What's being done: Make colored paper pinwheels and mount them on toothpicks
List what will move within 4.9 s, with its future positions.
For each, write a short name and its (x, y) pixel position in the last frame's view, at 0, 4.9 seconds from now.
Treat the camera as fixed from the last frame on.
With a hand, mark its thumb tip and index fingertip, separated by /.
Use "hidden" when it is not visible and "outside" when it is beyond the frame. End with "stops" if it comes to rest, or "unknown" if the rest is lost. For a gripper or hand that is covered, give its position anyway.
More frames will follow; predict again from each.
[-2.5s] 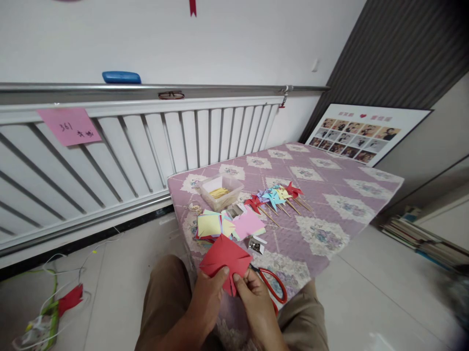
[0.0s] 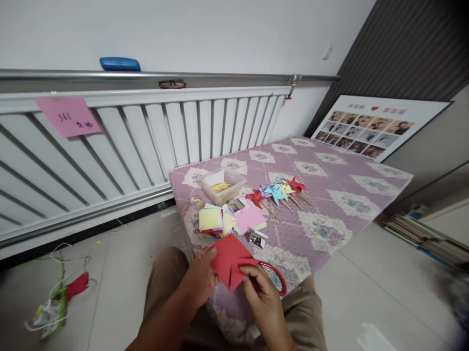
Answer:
red paper square: (232, 260) (221, 260)
left hand: (218, 248)/(226, 244) (211, 264)/(212, 265)

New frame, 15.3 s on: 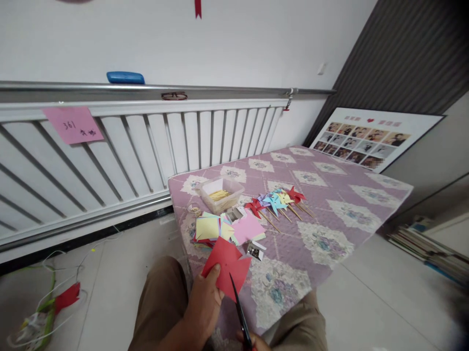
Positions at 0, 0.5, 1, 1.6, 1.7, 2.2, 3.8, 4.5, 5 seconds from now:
red paper square: (227, 267) hidden hidden (210, 309) (208, 313) (217, 291) (208, 290) (211, 295) (211, 302)
red-handled scissors: hidden hidden (256, 283) (253, 309) stops

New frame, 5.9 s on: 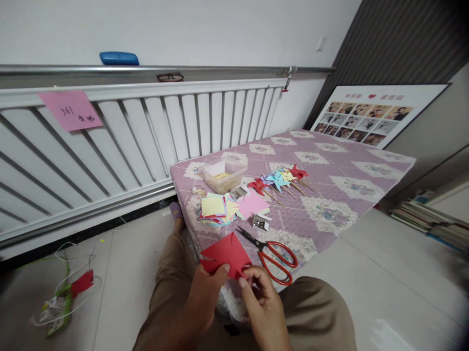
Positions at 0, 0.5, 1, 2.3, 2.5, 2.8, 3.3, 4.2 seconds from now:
red paper square: (226, 257) (231, 269) (229, 266) (219, 248) (218, 249) (222, 255) (222, 258) (225, 260)
left hand: (229, 265)/(228, 269) (226, 274)/(230, 276) (220, 268)/(219, 269) (223, 249)/(224, 246) (221, 248)/(221, 243) (223, 256)/(226, 249) (227, 259)/(227, 256) (227, 264)/(229, 264)
right hand: (244, 275)/(246, 277) (233, 267)/(226, 258) (226, 263)/(227, 264) (244, 263)/(245, 257) (236, 279)/(235, 263) (234, 280)/(230, 266) (234, 281)/(229, 270) (235, 269)/(237, 282)

